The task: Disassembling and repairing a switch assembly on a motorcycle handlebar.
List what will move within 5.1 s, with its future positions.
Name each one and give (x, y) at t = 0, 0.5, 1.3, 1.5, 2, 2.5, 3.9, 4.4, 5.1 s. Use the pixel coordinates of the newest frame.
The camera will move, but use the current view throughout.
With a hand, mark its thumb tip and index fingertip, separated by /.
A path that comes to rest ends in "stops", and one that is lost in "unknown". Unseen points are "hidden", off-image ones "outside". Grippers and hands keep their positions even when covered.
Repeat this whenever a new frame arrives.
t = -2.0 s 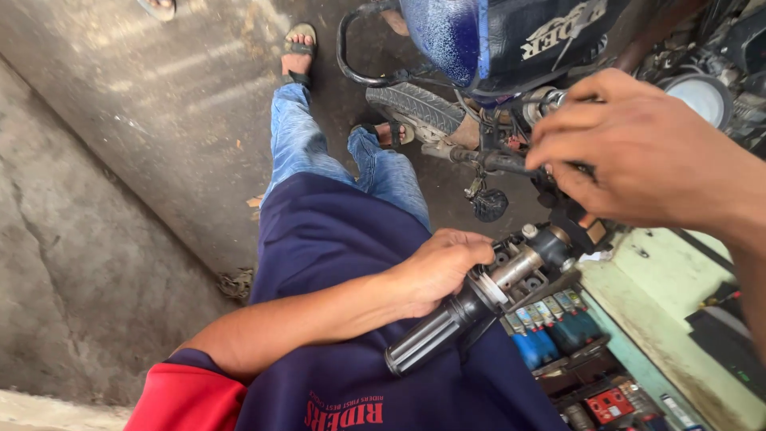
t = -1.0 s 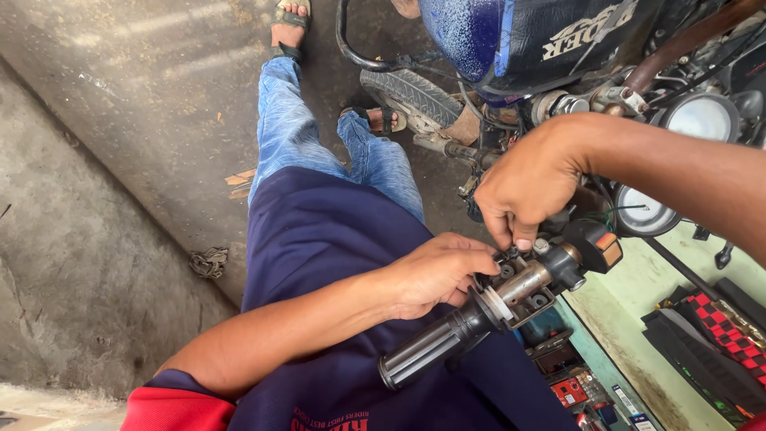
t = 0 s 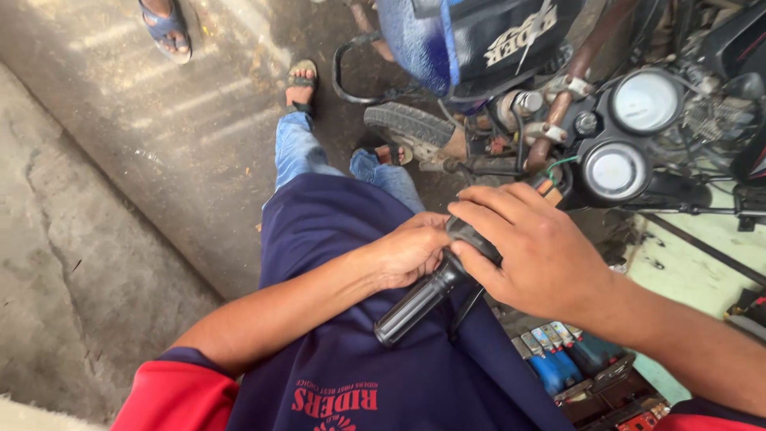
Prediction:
black switch housing half with blue button: (474, 236) (472, 230) (464, 209) (465, 212) (458, 213) (459, 217) (473, 242) (462, 245) (459, 241)
switch housing half with metal contacts and cable: hidden hidden (503, 246) (509, 249) (500, 249) (481, 256) (426, 262) (402, 279) (371, 301)
left hand: (462, 238)/(475, 237) (461, 232)/(475, 236) (467, 231)/(478, 235) (471, 233)/(476, 241) (460, 231)/(474, 214) (458, 223)/(471, 201) (486, 267)/(467, 196) (468, 258)/(460, 195) (471, 258)/(457, 197)
right hand: (463, 248)/(456, 202) (464, 255)/(451, 215) (455, 213)/(453, 190) (453, 221)/(450, 194) (442, 218)/(449, 193) (461, 233)/(451, 202) (445, 216)/(432, 195) (440, 236)/(426, 212) (389, 234)/(377, 212)

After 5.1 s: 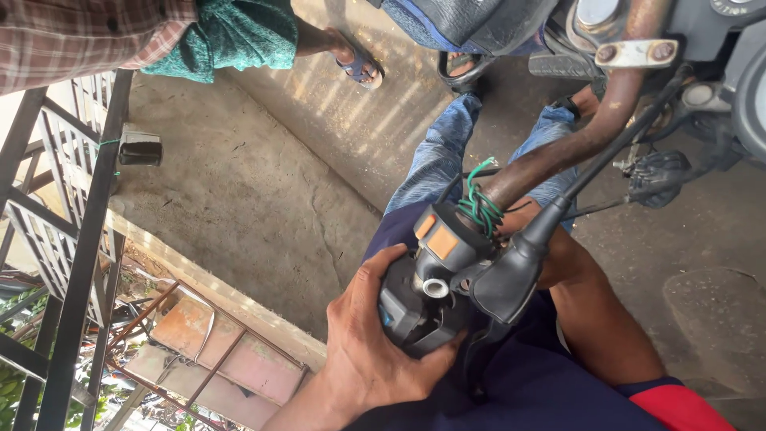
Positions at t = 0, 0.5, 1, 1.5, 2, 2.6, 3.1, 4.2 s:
switch housing half with metal contacts and cable: (440, 333) (446, 327) (433, 322) (430, 319) (434, 323) (427, 312) (430, 314) (434, 326)
left hand: (459, 326)/(401, 243) (445, 317)/(386, 238) (438, 309)/(384, 241) (444, 314)/(392, 254) (450, 315)/(395, 258) (458, 317)/(414, 252) (458, 329)/(415, 251) (458, 321)/(413, 246)
right hand: (476, 246)/(459, 219) (479, 257)/(465, 233) (477, 248)/(463, 221) (475, 239)/(462, 206) (482, 239)/(444, 215) (495, 226)/(459, 194) (484, 227)/(454, 203) (469, 246)/(445, 227)

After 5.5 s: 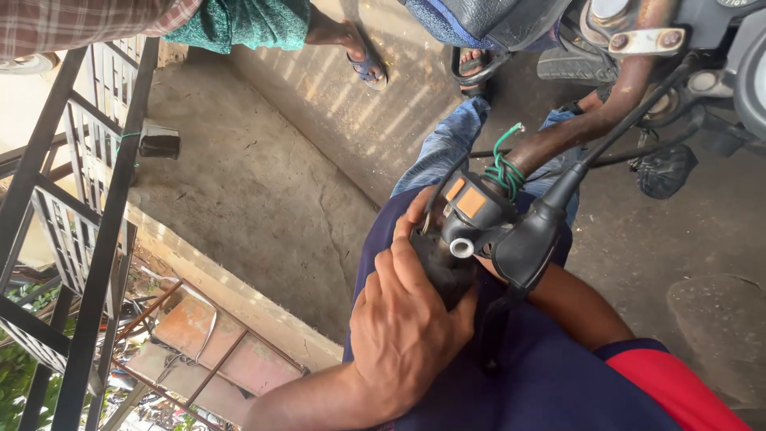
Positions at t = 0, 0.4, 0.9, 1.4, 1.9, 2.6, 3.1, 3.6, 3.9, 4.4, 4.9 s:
black switch housing half with blue button: (436, 266) (455, 262) (453, 285) (443, 301) (442, 312) (441, 312) (441, 298) (428, 313) (444, 332) (450, 284) (454, 256)
switch housing half with metal contacts and cable: (461, 281) (479, 254) (477, 271) (465, 274) (466, 285) hidden hidden hidden hidden hidden hidden
black ribbed throttle grip: hidden hidden hidden hidden hidden hidden hidden (377, 362) (395, 384) (399, 388) (420, 307)
left hand: (475, 278)/(401, 228) (483, 279)/(430, 209) (484, 307)/(413, 238) (476, 315)/(404, 265) (471, 330)/(407, 273) (474, 322)/(415, 267) (465, 317)/(396, 230) (459, 340)/(404, 247) (429, 282)/(430, 179) (420, 216)/(523, 228) (397, 232)/(492, 248)
right hand: (467, 234)/(443, 222) (469, 232)/(446, 219) (457, 221)/(425, 205) (454, 249)/(420, 219) (485, 278)/(430, 236) (493, 269)/(439, 211) (471, 282)/(454, 254) (383, 386)/(452, 321) (373, 358)/(496, 324) (366, 352)/(484, 351) (374, 308)/(439, 286)

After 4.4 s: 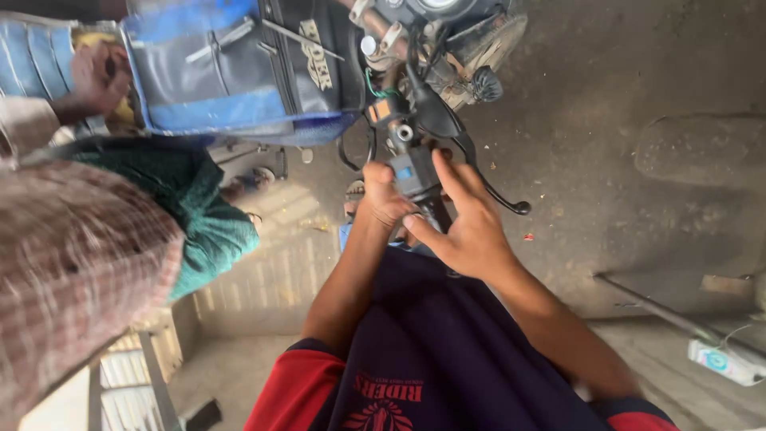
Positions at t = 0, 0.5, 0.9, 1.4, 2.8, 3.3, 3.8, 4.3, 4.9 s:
black switch housing half with blue button: (414, 171) (405, 165) (400, 171) (398, 170) (396, 194) (401, 203) (417, 202) (402, 203) (396, 195)
black ribbed throttle grip: (438, 215) (430, 215) (429, 225) (430, 229) (427, 249) (435, 262) (453, 272) (443, 269) (437, 262)
left hand: (380, 174)/(425, 141) (373, 180)/(414, 147) (372, 174)/(419, 147) (369, 168)/(418, 147) (368, 195)/(411, 164) (373, 207)/(421, 172) (388, 211)/(432, 172) (376, 209)/(422, 175) (369, 201)/(414, 171)
right hand: (408, 222)/(436, 151) (410, 237)/(431, 204) (423, 238)/(408, 231) (416, 245)/(417, 233) (411, 261)/(407, 255) (421, 258)/(415, 260) (464, 263)/(430, 270) (461, 252)/(426, 272) (450, 261)/(427, 267)

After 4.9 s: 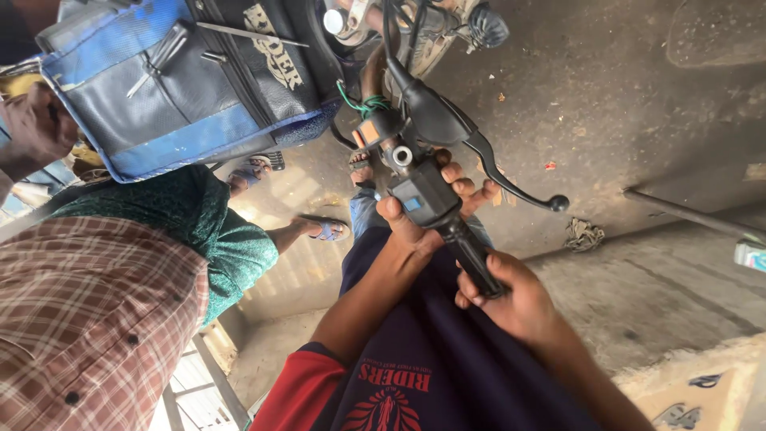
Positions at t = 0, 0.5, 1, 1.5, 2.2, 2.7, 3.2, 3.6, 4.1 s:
black switch housing half with blue button: (423, 195) (418, 196) (423, 192) (415, 186) (415, 186) (417, 187) (424, 186) (421, 188) (428, 175)
black ribbed throttle grip: (473, 259) (460, 247) (467, 250) (457, 237) (463, 244) (464, 239) (470, 240) (466, 242) (471, 231)
left hand: (392, 207)/(441, 163) (384, 204)/(438, 168) (386, 199)/(438, 170) (382, 196)/(435, 162) (380, 198)/(436, 159) (382, 200)/(435, 154) (389, 200)/(443, 153) (387, 202)/(437, 157) (397, 189)/(450, 143)
right hand: (489, 261)/(462, 264) (451, 280)/(448, 270) (458, 280)/(450, 270) (450, 274)/(449, 265) (468, 271)/(457, 266) (449, 268)/(452, 262) (488, 266)/(470, 264) (452, 267)/(457, 254) (468, 265)/(460, 258)

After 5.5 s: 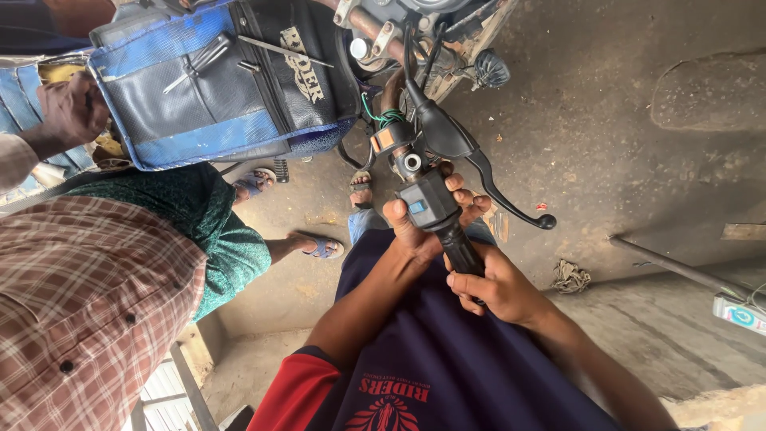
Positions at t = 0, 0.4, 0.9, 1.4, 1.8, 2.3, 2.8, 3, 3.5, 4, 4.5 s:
black switch housing half with blue button: (429, 200) (430, 200) (438, 196) (441, 174) (445, 167) (480, 150) (488, 157) (483, 156) (489, 155) (508, 163) (522, 154)
switch housing half with metal contacts and cable: hidden hidden hidden hidden hidden (434, 177) (443, 189) (441, 194) (447, 190) (431, 204) (464, 192)
black ribbed throttle grip: (463, 257) (465, 258) (471, 255) (486, 217) stops
left hand: (401, 205)/(443, 170) (402, 206)/(448, 171) (408, 206)/(454, 168) (440, 174)/(423, 163) (450, 166)/(427, 162) (421, 171)/(438, 165) (415, 184)/(453, 166) (414, 190)/(451, 169) (420, 186)/(458, 169) (395, 206)/(431, 193) (431, 195)/(461, 178)
right hand: (450, 278)/(456, 274) (450, 280)/(456, 276) (466, 287)/(466, 255) (473, 188)/(444, 136) (477, 178)/(452, 135) (492, 176)/(471, 135) (485, 187)/(487, 139) (479, 182)/(485, 136) (488, 173)/(494, 136) (517, 167)/(511, 142) (534, 169)/(525, 155)

